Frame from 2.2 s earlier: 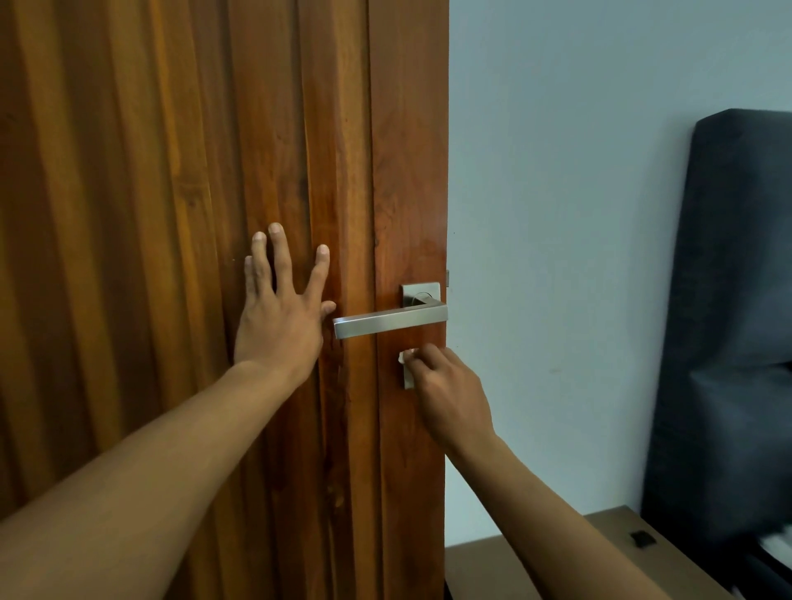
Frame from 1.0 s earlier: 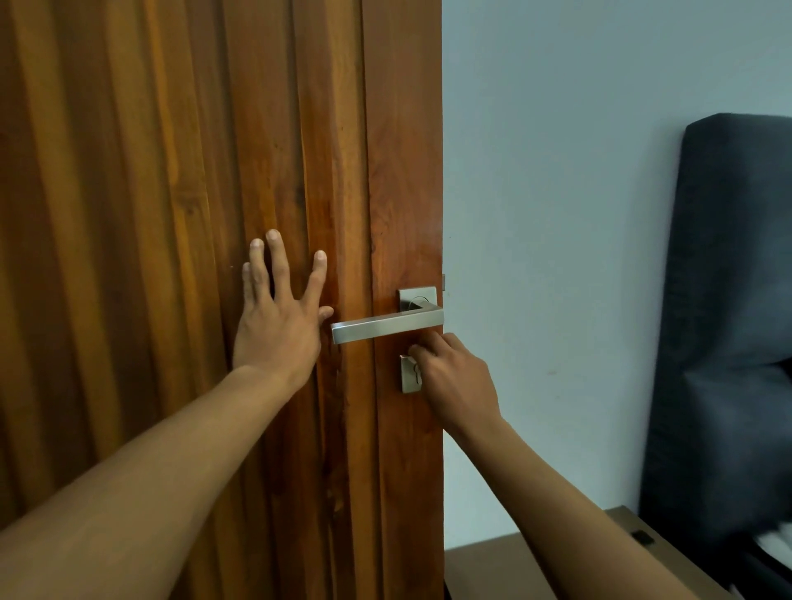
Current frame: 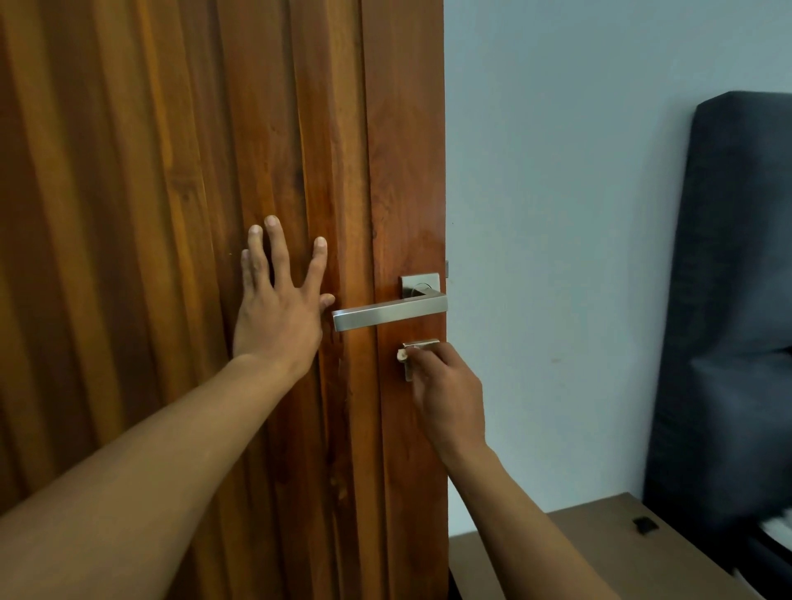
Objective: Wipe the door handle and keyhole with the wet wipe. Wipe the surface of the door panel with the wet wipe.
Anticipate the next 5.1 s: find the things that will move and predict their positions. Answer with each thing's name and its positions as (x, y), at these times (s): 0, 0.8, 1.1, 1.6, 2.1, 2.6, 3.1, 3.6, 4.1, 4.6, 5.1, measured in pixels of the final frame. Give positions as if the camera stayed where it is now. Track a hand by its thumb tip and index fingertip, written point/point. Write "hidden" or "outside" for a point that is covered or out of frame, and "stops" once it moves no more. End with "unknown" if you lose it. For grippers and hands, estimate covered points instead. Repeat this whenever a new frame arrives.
small crumpled wet wipe: (403, 355) (417, 372) (414, 389) (397, 398) (395, 430) (397, 457) (443, 410) (423, 409) (422, 330) (308, 138) (289, 42)
left hand: (328, 289)/(311, 231) (328, 290)/(311, 232) (329, 289)/(312, 231) (327, 288)/(312, 230) (326, 288)/(311, 231) (327, 289)/(313, 231) (327, 291)/(312, 231) (330, 296)/(314, 239) (300, 238)/(293, 193) (223, 246)/(183, 142) (201, 233)/(183, 135)
right hand: (408, 363)/(407, 348) (423, 381)/(419, 373) (421, 400)/(417, 388) (402, 411)/(400, 399) (397, 446)/(397, 429) (400, 472)/(398, 455) (448, 419)/(441, 407) (431, 415)/(424, 406) (431, 340)/(419, 334) (323, 132)/(313, 135) (297, 49)/(296, 47)

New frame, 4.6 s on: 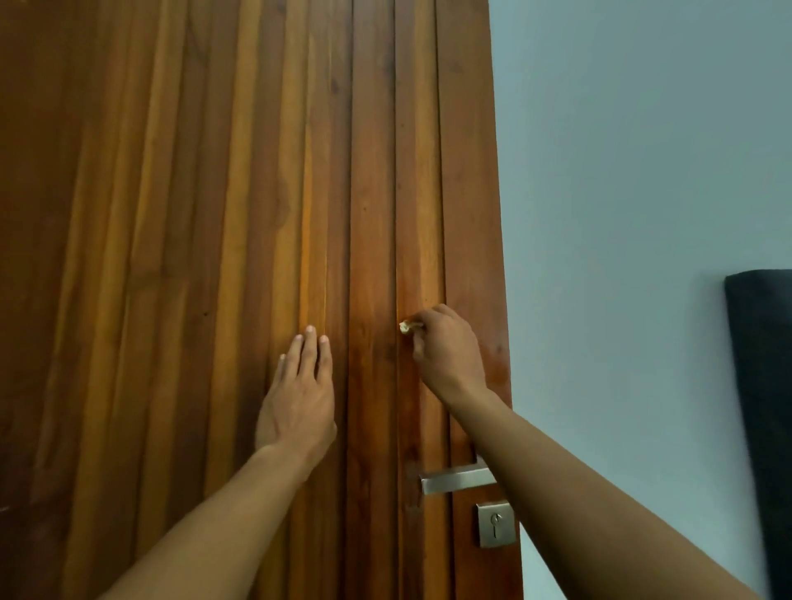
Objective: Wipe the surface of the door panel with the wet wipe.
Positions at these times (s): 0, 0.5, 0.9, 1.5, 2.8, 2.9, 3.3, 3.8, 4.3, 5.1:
small crumpled wet wipe: (406, 327) (395, 261) (397, 326) (394, 397) (402, 328) (399, 362) (400, 416) (395, 461) (390, 512) (397, 456)
left hand: (330, 404)/(320, 333) (316, 395)/(320, 327) (311, 401)/(317, 330) (308, 408)/(321, 330) (305, 402)/(317, 327) (303, 406)/(317, 328) (300, 435)/(314, 361) (300, 478)/(311, 406) (305, 477)/(313, 407) (308, 467)/(316, 407)
right hand: (418, 324)/(408, 323) (400, 266)/(399, 264) (397, 331)/(392, 324) (399, 401)/(393, 392) (407, 335)/(404, 340) (403, 369)/(397, 368) (409, 418)/(402, 420) (405, 432)/(401, 446) (377, 548)/(384, 520) (394, 518)/(406, 459)

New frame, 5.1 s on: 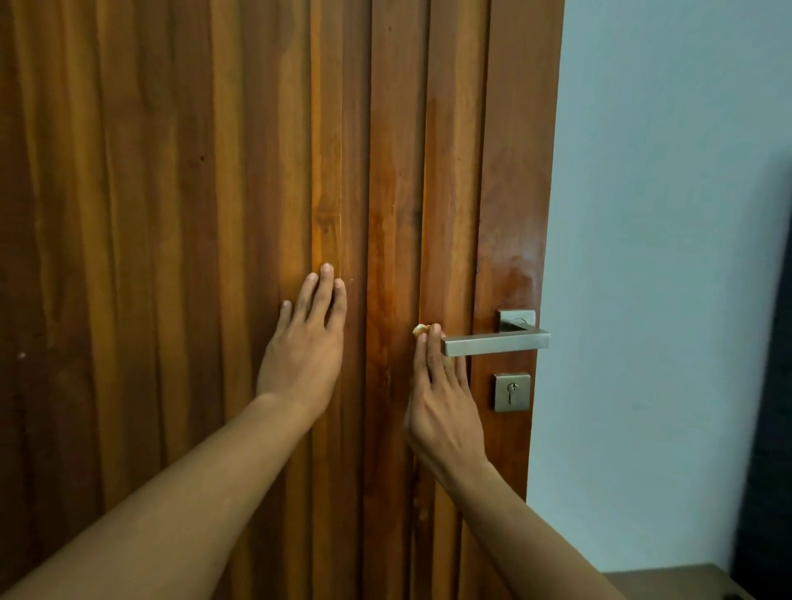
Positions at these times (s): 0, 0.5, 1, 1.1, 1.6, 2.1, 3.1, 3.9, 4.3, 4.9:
small crumpled wet wipe: (421, 329) (420, 395) (422, 394) (422, 394) (415, 462) (422, 422) (438, 442) (417, 480) (398, 398) (390, 129)
left hand: (329, 336)/(336, 274) (328, 339)/(336, 275) (326, 335)/(336, 272) (326, 336)/(338, 273) (326, 341)/(336, 275) (325, 340)/(335, 274) (326, 343)/(336, 278) (326, 348)/(336, 282) (338, 303)/(344, 259) (317, 238)/(327, 154)
right hand: (415, 386)/(430, 332) (420, 457)/(425, 400) (426, 426)/(425, 395) (426, 430)/(426, 397) (422, 502)/(418, 465) (427, 449)/(426, 421) (438, 450)/(433, 443) (409, 524)/(405, 489) (397, 412)/(387, 391) (393, 139)/(389, 141)

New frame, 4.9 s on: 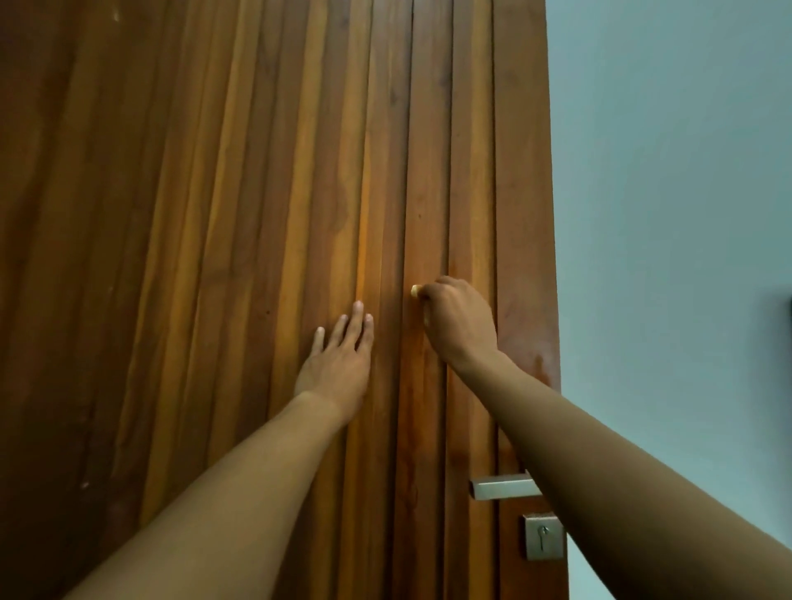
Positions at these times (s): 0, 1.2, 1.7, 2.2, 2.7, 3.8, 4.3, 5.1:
small crumpled wet wipe: (417, 291) (401, 404) (403, 321) (402, 419) (400, 479) (410, 485) (395, 502) (400, 513)
left hand: (353, 375)/(366, 308) (347, 380)/(364, 310) (352, 377)/(364, 309) (349, 382)/(363, 317) (331, 457)/(351, 392) (335, 462)/(353, 398) (337, 459)/(354, 397) (336, 455)/(355, 395)
right hand: (420, 299)/(416, 299) (403, 426)/(396, 409) (404, 333)/(400, 327) (402, 442)/(394, 421) (398, 534)/(394, 495) (413, 503)/(410, 483) (401, 535)/(394, 503) (409, 544)/(402, 505)

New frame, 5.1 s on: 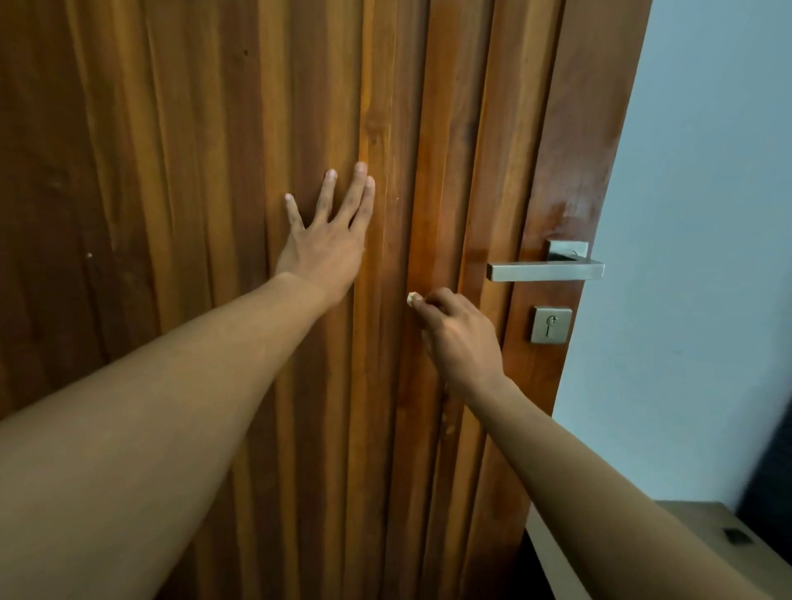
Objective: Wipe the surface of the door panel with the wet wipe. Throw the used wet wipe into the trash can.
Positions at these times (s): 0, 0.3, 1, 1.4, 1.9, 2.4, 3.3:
small crumpled wet wipe: (413, 299) (410, 364) (392, 427) (406, 408) (398, 351) (260, 468) outside
left hand: (348, 244)/(367, 175) (351, 242)/(367, 177) (354, 245)/(367, 181) (342, 298)/(364, 231) (394, 344)/(399, 349) (256, 452)/(253, 467) outside
right hand: (421, 325)/(416, 293) (425, 398)/(416, 360) (407, 473)/(395, 431) (412, 421)/(403, 398) (410, 354)/(402, 352) (269, 456)/(258, 460) outside

